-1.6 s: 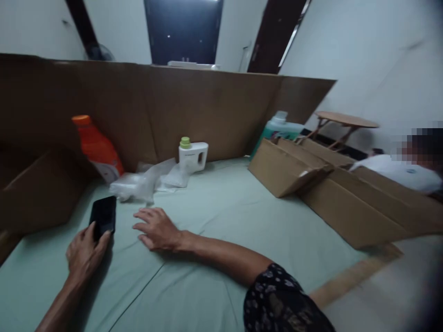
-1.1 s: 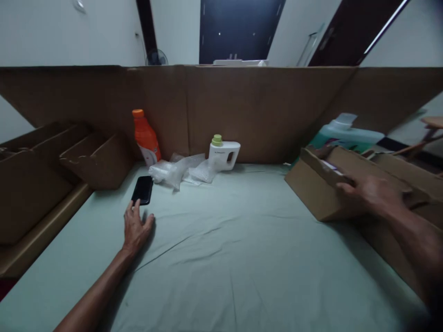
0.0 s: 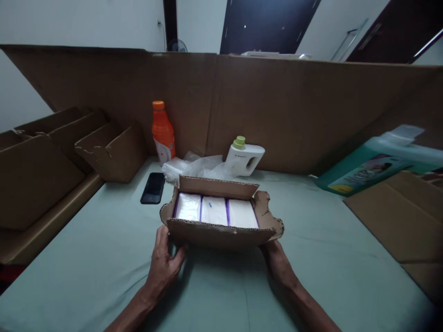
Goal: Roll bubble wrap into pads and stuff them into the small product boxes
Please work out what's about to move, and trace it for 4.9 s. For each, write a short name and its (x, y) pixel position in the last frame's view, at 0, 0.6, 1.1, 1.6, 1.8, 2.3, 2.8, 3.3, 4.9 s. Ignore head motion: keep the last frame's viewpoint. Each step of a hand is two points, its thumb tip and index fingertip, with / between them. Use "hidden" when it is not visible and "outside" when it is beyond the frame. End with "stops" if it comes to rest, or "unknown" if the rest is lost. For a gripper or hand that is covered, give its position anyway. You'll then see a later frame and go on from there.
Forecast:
small cardboard box of white and purple packs: (218, 219) (219, 220) (212, 222) (212, 222) (212, 222) (216, 218) (209, 224) stops
clear bubble wrap sheet: (219, 172) (216, 175) outside outside outside (211, 280) (203, 279) outside outside
left hand: (182, 244)/(176, 230) (173, 243)/(167, 224) (184, 277)/(172, 247) outside (176, 302)/(178, 300) (180, 232)/(178, 215) (183, 275)/(189, 246) (166, 254)/(167, 223) (168, 281)/(168, 237)

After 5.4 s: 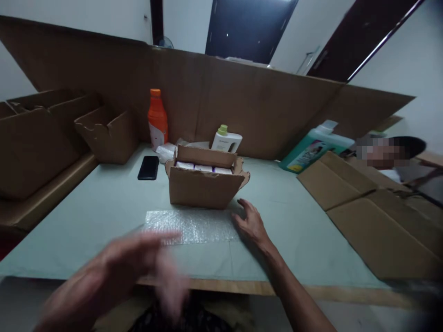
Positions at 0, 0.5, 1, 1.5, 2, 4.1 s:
small cardboard box of white and purple packs: (205, 180) (205, 180) (205, 180) (205, 180) (205, 180) (215, 168)
clear bubble wrap sheet: (194, 226) (202, 224) (217, 237) (194, 231) (191, 232) (63, 155)
right hand: (236, 214)/(237, 201) (235, 213)/(236, 206) (252, 224)/(253, 211) (208, 230)/(203, 224) (211, 235)/(206, 232) (259, 159)/(254, 167)

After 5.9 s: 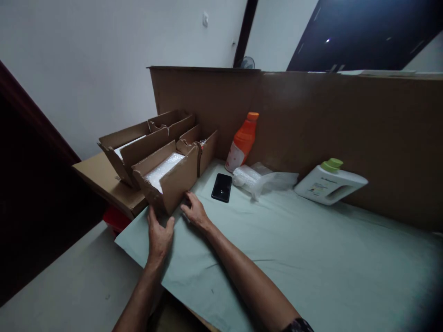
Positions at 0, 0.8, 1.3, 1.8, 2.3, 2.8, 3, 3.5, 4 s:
black smartphone: (221, 187) (227, 186) (225, 186) (220, 190) (228, 187) (244, 200) (256, 210) stops
clear bubble wrap sheet: (271, 182) (271, 182) (271, 182) (271, 182) (287, 189) (301, 201) (307, 203) (299, 203) (299, 203)
crumpled bubble wrap bundle: (246, 177) (246, 177) (246, 177) (246, 177) (265, 181) (279, 184) (277, 183) stops
orange plastic bottle: (243, 143) (243, 143) (243, 143) (243, 143) (243, 143) (243, 143) (243, 143) (245, 145) (262, 150)
right hand: (181, 207)/(180, 193) (257, 216)/(252, 208) (215, 208)/(211, 199) (216, 183)/(214, 177) (259, 189)/(261, 183) (265, 200)/(263, 196) (265, 189)/(262, 182) (241, 168)/(242, 162) (257, 176)/(255, 169)

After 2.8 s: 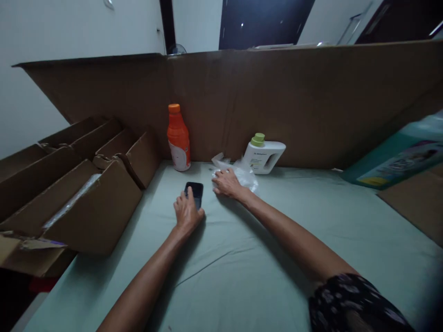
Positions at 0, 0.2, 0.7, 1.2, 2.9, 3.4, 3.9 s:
black smartphone: (194, 196) (206, 202) stops
small cardboard box of red snack bags: hidden hidden hidden hidden outside (367, 292) (297, 254)
orange plastic bottle: (179, 138) (179, 138) (181, 138) (195, 140) stops
left hand: (200, 209)/(190, 188) (201, 191)/(189, 175) unknown
right hand: (213, 188)/(212, 184) (210, 178)/(207, 171) (187, 163)/(188, 155) (201, 167)/(200, 159) unknown

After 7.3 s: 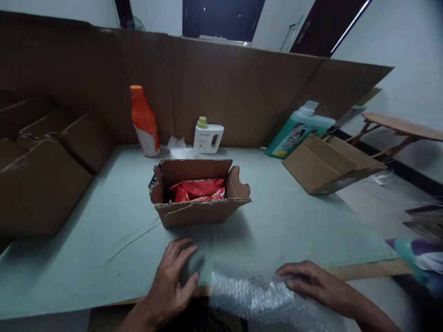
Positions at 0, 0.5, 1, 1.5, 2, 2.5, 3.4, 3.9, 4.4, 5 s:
clear bubble wrap sheet: (267, 300) (201, 244) (198, 242) (203, 244) (187, 243) (187, 247) (186, 264) (178, 250) (222, 171) (173, 192)
left hand: (192, 270)/(198, 246) (164, 241)/(168, 228) (163, 246)/(169, 241) (155, 248)/(158, 234) (164, 245)/(169, 229) (174, 256)/(180, 247) (170, 260)/(176, 256) (173, 246)/(173, 234) (155, 229)/(148, 204) (160, 221)/(157, 200)
right hand: (281, 275)/(272, 273) (234, 223)/(229, 221) (225, 239)/(222, 237) (229, 239)/(233, 228) (207, 240)/(209, 233) (187, 247)/(185, 228) (190, 260)/(186, 239) (183, 259)/(180, 241) (225, 183)/(219, 180) (173, 190)/(170, 189)

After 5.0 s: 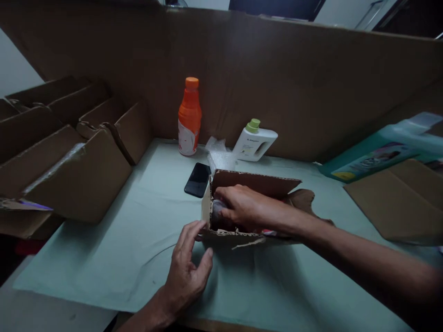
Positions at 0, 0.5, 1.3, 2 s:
small cardboard box of red snack bags: (249, 210) (249, 210) (138, 184) (153, 138)
left hand: (206, 247)/(207, 223) (210, 244)/(202, 213) (154, 243)/(129, 223) (176, 167)/(158, 158)

